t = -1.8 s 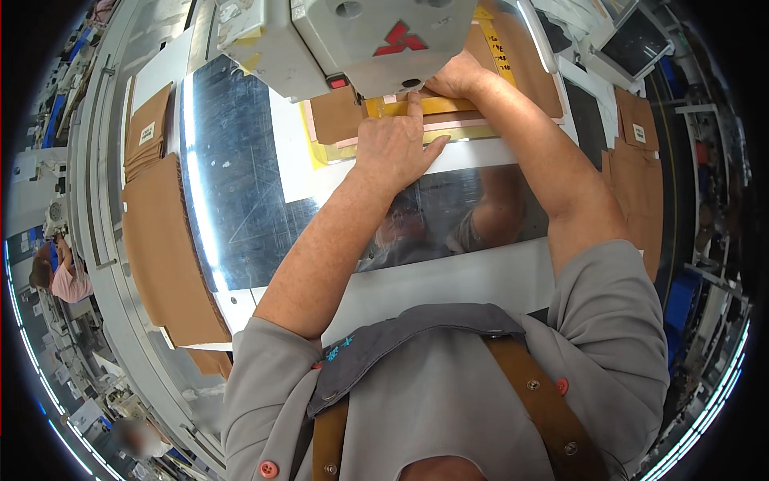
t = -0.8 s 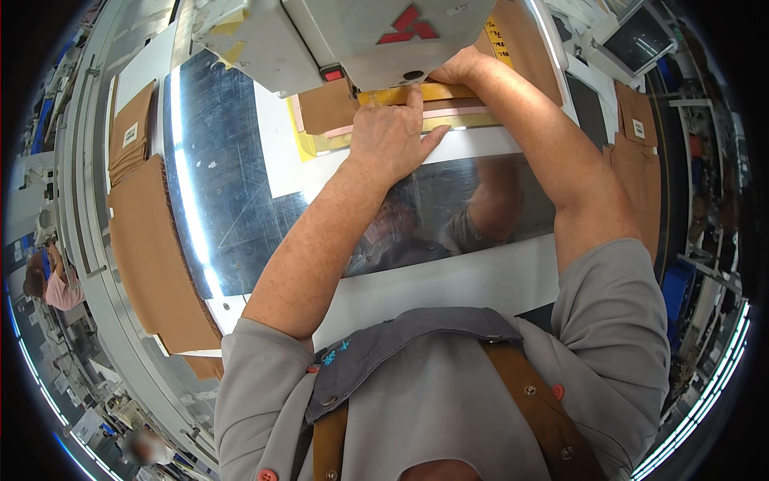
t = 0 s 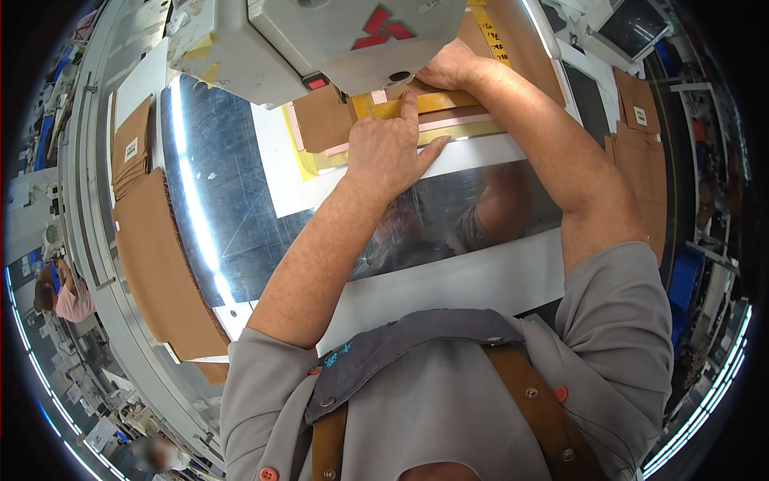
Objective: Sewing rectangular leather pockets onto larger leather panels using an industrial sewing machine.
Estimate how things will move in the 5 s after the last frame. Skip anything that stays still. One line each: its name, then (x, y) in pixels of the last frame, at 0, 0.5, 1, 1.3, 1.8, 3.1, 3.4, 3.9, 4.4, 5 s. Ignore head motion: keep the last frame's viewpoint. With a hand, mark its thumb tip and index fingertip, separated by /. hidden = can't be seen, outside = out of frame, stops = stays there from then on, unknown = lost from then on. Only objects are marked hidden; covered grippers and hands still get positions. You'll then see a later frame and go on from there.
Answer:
brown leather panel with labelled pocket: (469, 38) (419, 97) (420, 110) (422, 122) (425, 140) (445, 112) (448, 112) (446, 112) stops
left hand: (447, 141)/(404, 99) (443, 159)/(409, 117) (451, 189)/(422, 133) (453, 204)/(424, 147) (455, 226)/(427, 169) (430, 163)/(417, 109) stops
right hand: (391, 62)/(385, 50) (396, 69)/(387, 52) (401, 82)/(389, 67) (406, 91)/(396, 78) (409, 111)/(395, 95) (467, 120)/(479, 87) (465, 121)/(487, 87) (452, 125)/(486, 84) (447, 119)/(485, 83) (447, 117)/(483, 84)

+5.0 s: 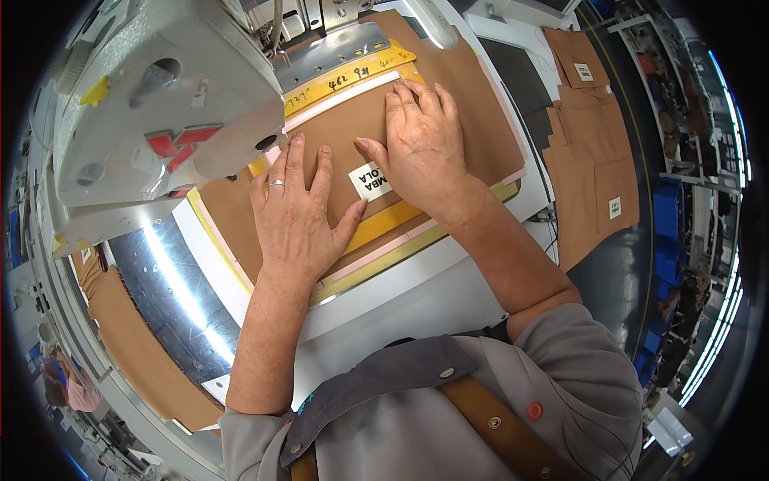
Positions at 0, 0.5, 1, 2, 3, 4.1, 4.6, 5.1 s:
brown leather panel with labelled pocket: (351, 139) (352, 144) (355, 142) (352, 149) (332, 162) (309, 181) (280, 197) (275, 202)
left hand: (355, 203)/(323, 151) (358, 202)/(324, 149) (377, 194)/(338, 139) (379, 189)/(345, 135) (352, 203)/(317, 153) (325, 198)/(298, 147) (308, 203)/(284, 157) (308, 203)/(294, 154)
right hand: (360, 142)/(393, 93) (366, 141)/(388, 95) (366, 141)/(383, 98) (367, 137)/(354, 104) (340, 151)/(330, 117) (323, 176)/(329, 136) (306, 185)/(299, 149) (328, 207)/(327, 190)

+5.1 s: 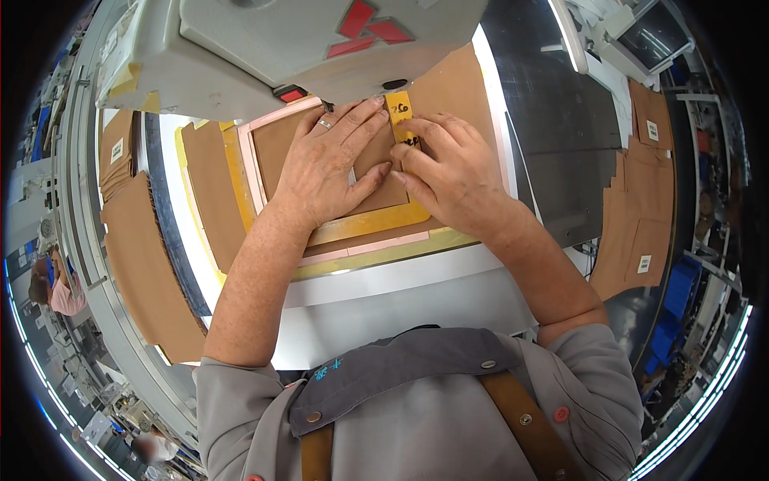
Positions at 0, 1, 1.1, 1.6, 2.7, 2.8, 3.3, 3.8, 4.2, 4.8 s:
brown leather panel with labelled pocket: (348, 152) (348, 151) (346, 150) (343, 135) (337, 108) (334, 107) (346, 104) (329, 98) stops
left hand: (380, 164)/(382, 112) (389, 169)/(386, 130) (389, 168)/(385, 128) (384, 163)/(384, 124) (380, 157)/(378, 114) (381, 152)/(379, 110) (367, 130)/(355, 97) (307, 190)/(300, 157) (285, 259)/(277, 237) (287, 264)/(276, 253)
right hand: (402, 173)/(407, 157) (417, 211)/(419, 200) (416, 208)/(417, 197) (412, 193)/(408, 177) (403, 145)/(402, 123) (402, 139)/(401, 117) (401, 116)/(395, 92) (404, 112)/(395, 79) (435, 147)/(431, 107) (512, 161)/(518, 131)

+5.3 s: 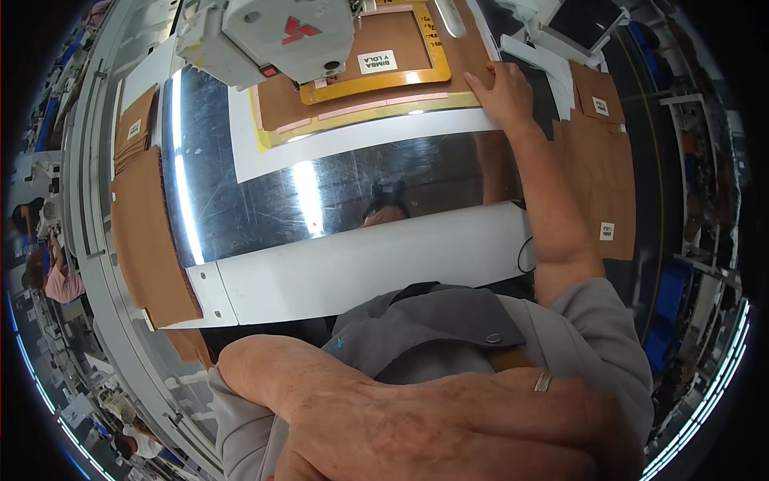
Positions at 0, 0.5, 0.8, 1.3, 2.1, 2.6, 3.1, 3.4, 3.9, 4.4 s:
brown leather panel with labelled pocket: (375, 43) (368, 43) (388, 56) (431, 147) (422, 163) (427, 163) (416, 167) (418, 161) (417, 170) (412, 169)
left hand: outside outside/(659, 458) (514, 247)/(486, 223) (384, 211)/(371, 175) (383, 232)/(376, 198) (475, 191)/(475, 145) (466, 193)/(451, 145) (523, 203)/(511, 206) (615, 389)/(669, 319) outside/(639, 419)
right hand: (467, 77)/(489, 65) (454, 70)/(464, 69) (461, 119)/(469, 126) (513, 214)/(528, 224) (507, 190)/(532, 173) (508, 180)/(538, 156) (500, 163)/(522, 148) (501, 160)/(518, 149) (501, 154)/(517, 147) (499, 152)/(516, 145)

